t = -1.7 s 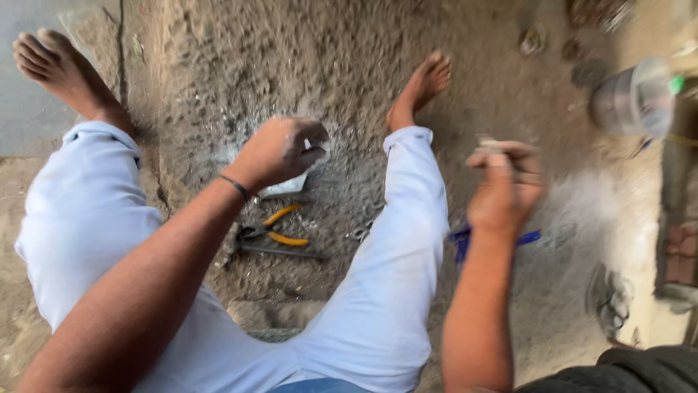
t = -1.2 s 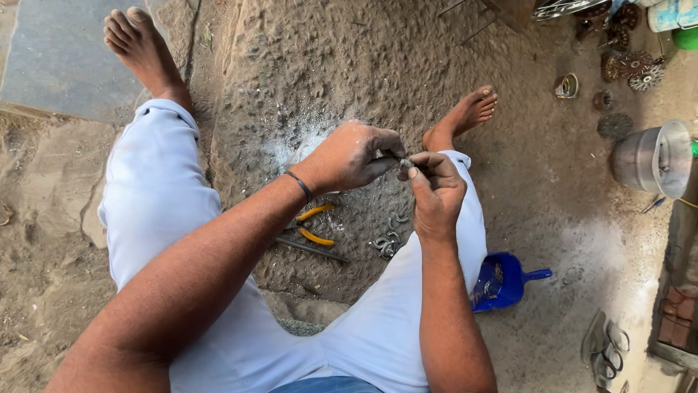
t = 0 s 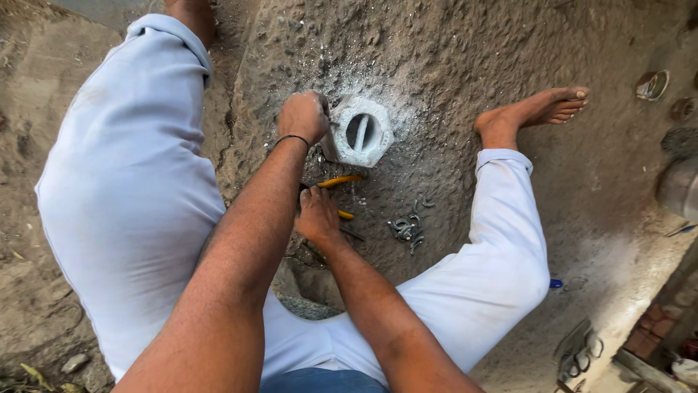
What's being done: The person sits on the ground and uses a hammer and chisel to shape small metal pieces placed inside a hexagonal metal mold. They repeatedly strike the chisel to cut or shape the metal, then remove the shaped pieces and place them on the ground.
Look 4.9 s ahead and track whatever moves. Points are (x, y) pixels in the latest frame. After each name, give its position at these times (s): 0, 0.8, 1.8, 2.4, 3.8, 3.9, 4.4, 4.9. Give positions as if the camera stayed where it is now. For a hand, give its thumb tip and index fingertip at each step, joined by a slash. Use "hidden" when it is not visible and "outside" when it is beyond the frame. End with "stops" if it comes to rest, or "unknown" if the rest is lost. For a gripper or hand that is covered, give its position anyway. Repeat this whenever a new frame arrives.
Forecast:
metal hammer: (327, 216) (354, 158) (369, 161) (354, 160) (355, 161) (370, 150) (363, 159) (363, 161)
right hand: (292, 210)/(304, 189) (352, 154)/(345, 171) (368, 155)/(358, 174) (350, 151)/(340, 166) (345, 153)/(342, 174) (362, 149)/(355, 171) (356, 151)/(349, 173) (353, 150)/(347, 173)

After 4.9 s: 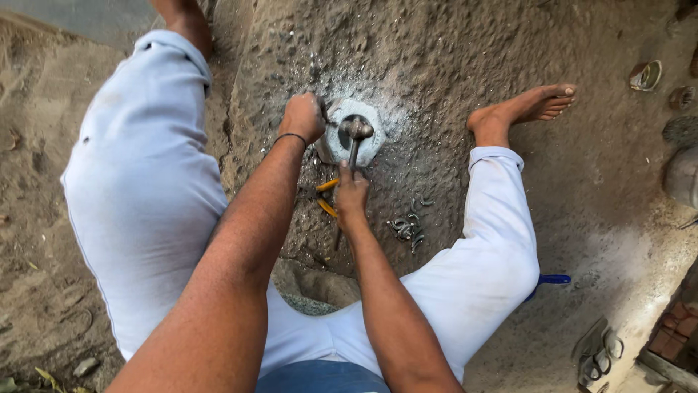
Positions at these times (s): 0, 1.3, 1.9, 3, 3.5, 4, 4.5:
metal hammer: (353, 158) (393, 130) (394, 135) (393, 137) (385, 140) (382, 139) (321, 187)
right hand: (345, 149)/(340, 172) (376, 143)/(367, 166) (371, 142)/(364, 163) (372, 144)/(362, 165) (366, 144)/(357, 167) (364, 144)/(355, 166) (320, 186)/(329, 186)

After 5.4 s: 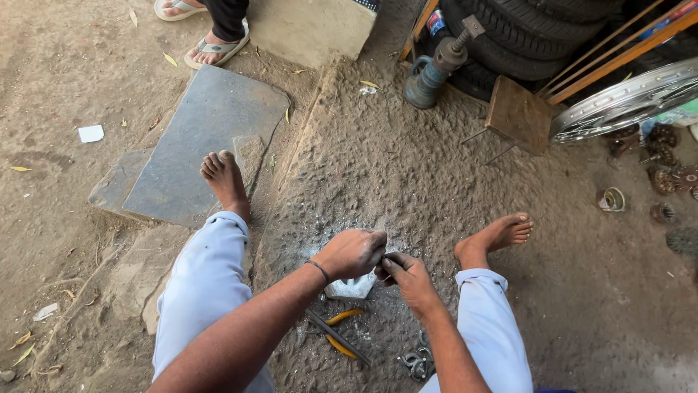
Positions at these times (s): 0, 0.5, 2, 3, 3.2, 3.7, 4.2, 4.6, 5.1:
small curved metal piece: (381, 260) hidden (370, 255) (370, 259) (370, 258) (366, 268) hidden hidden hidden
left hand: (383, 250)/(375, 250) (367, 237)/(359, 237) (358, 256)/(359, 250) (361, 257)/(361, 256) (360, 255)/(360, 257) (354, 252)/(355, 246) (336, 250)/(331, 249) (317, 278)/(316, 271) (307, 300)/(305, 296)
right hand: (385, 262)/(378, 266) (383, 263)/(389, 258) (370, 263)/(372, 256) (366, 264)/(370, 258) (366, 264)/(370, 258) (364, 271)/(369, 266) (503, 263)/(511, 255) outside outside

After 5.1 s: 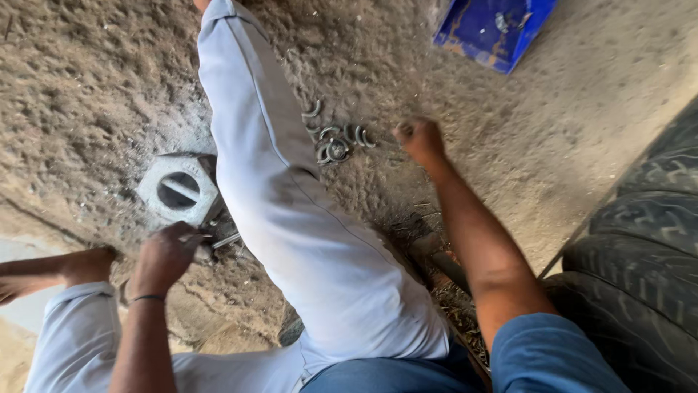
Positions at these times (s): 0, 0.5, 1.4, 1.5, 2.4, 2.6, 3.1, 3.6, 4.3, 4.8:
metal hammer: (224, 242) (224, 242) (224, 242) (224, 242) (224, 242) (224, 242) (224, 242) (224, 242) (239, 232) (184, 217)
small curved metal piece: hidden hidden (350, 158) (349, 158) (306, 63) (127, 109) (81, 193) (123, 168) (173, 189) (175, 185)
left hand: (198, 237)/(198, 233) (217, 233)/(217, 230) (224, 240)/(225, 234) (225, 241)/(226, 234) (140, 234)/(132, 219) (117, 215)/(122, 202) (98, 209)/(84, 177) (136, 181)/(132, 174) (167, 200)/(170, 190) (178, 195)/(176, 189)
right hand: (393, 127)/(398, 127) (354, 157)/(359, 148) (341, 159)/(346, 148) (340, 160)/(346, 149) (333, 77)/(325, 74) (171, 114)/(166, 106) (107, 202)/(97, 200) (233, 221)/(234, 207) (239, 235)/(236, 219) (208, 213)/(218, 218)

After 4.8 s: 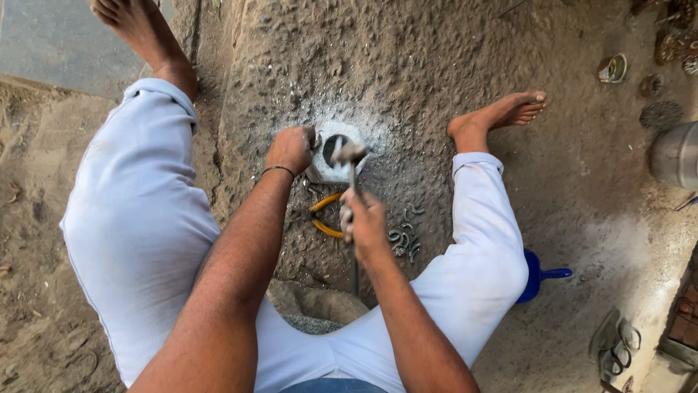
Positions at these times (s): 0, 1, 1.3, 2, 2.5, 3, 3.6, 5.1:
metal hammer: (352, 186) (351, 167) (361, 168) (341, 168) (330, 179) (343, 167) (353, 150) (338, 180)
right hand: (346, 194)/(341, 202) (344, 172)/(340, 195) (345, 173)/(338, 188) (332, 169)/(330, 188) (320, 180)/(321, 201) (333, 169)/(331, 194) (349, 165)/(341, 186) (340, 175)/(334, 190)

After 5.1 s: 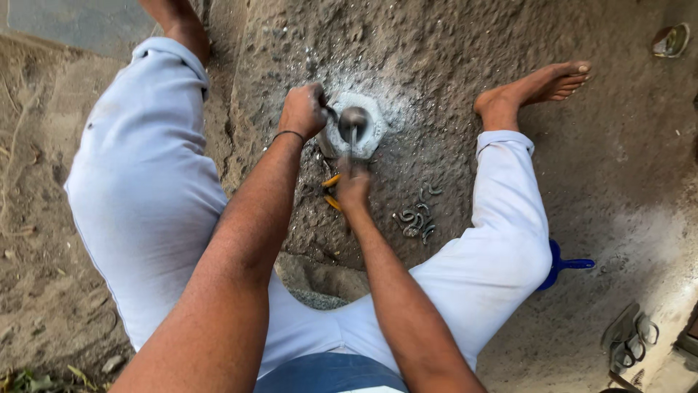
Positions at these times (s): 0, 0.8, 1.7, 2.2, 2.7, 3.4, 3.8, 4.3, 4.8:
metal hammer: (352, 153) (380, 121) (348, 150) (380, 143) (362, 136) (353, 139) (353, 134) (348, 143) (349, 146)
right hand: (355, 148)/(348, 164) (368, 138)/(360, 160) (346, 144)/(344, 173) (371, 140)/(361, 161) (349, 140)/(346, 162) stops

